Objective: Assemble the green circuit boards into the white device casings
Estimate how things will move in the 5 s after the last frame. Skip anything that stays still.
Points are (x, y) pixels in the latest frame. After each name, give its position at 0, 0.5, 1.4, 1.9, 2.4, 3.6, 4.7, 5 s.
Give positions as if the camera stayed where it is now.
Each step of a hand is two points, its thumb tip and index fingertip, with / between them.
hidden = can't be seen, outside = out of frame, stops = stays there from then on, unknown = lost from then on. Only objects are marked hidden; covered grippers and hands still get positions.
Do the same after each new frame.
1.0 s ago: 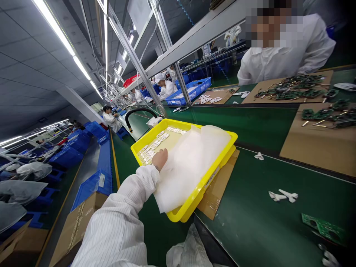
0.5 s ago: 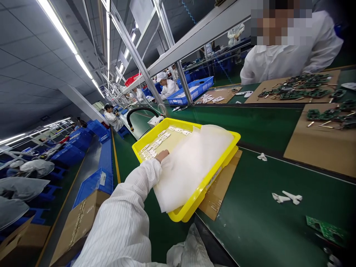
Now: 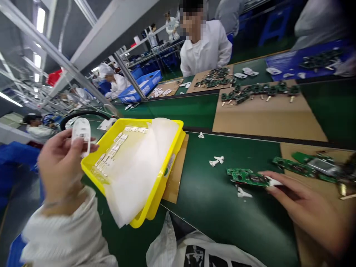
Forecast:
white device casing: (81, 136) (232, 176) (235, 170) (240, 173) (238, 174) (241, 178) (246, 195) (235, 176)
green circuit board with white tip: (249, 178) (273, 179) (245, 185) (247, 181) (247, 180) (246, 181) (243, 194) (234, 176)
left hand: (88, 140)/(83, 131) (233, 172)/(236, 169) (235, 167)/(225, 162) (234, 169)/(242, 170) (243, 178)/(247, 173) (252, 185)/(250, 179) (254, 203)/(259, 197) (229, 162)/(229, 164)
right hand: (268, 185)/(262, 175) (296, 183)/(286, 172) (265, 188)/(255, 177) (267, 185)/(258, 175) (264, 185)/(256, 176) (264, 186)/(256, 175) (255, 196)/(258, 203) (251, 188)/(246, 180)

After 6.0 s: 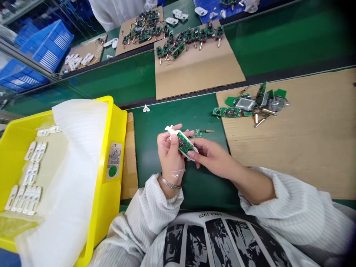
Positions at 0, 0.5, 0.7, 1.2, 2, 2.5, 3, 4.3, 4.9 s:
white device casing: (185, 144) (189, 144) (187, 144) (190, 146) (187, 144) (187, 145) (182, 141) (189, 152) (190, 154)
left hand: (175, 133)/(175, 135) (179, 132)/(179, 135) (183, 134)/(180, 131) (187, 136)/(184, 133) (181, 134)/(178, 132) (184, 136)/(182, 129) (185, 133)/(183, 129) (179, 133)/(196, 126) (181, 134)/(198, 127)
right hand: (185, 153)/(186, 154) (187, 154)/(188, 152) (187, 151)/(188, 153) (193, 150)/(193, 154) (190, 151)/(189, 148) (190, 153)/(196, 151) (185, 179)/(182, 165) (194, 146)/(196, 147) (192, 148)/(195, 149)

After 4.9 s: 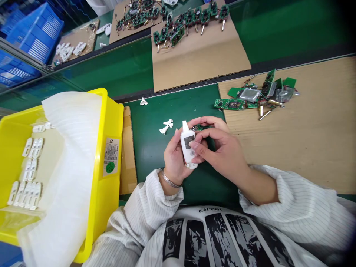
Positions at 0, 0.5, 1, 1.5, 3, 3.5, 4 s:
white device casing: (190, 148) (193, 150) (192, 151) (159, 118) (93, 91) stops
green circuit board with white tip: (189, 143) (193, 146) (192, 146) (151, 109) hidden hidden hidden
bunch of white casings: (26, 194) (26, 194) (26, 194) (26, 194) (19, 198) (31, 183) (26, 182)
left hand: (180, 128)/(199, 121) (185, 130)/(204, 126) (185, 129)/(203, 129) (151, 99)/(160, 97) outside (36, 190)/(31, 189) (45, 185)/(41, 184)
right hand: (192, 142)/(195, 144) (194, 139)/(202, 134) (189, 149)/(192, 133) (210, 126)/(207, 123) (91, 212)/(74, 205) unknown

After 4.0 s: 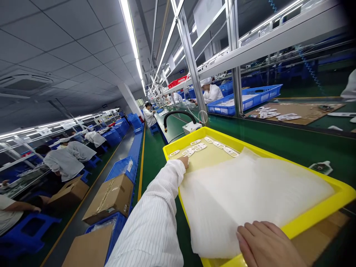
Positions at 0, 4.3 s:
bunch of white casings: (186, 154) outside
right hand: (238, 233)/(237, 237) (230, 229)/(224, 216)

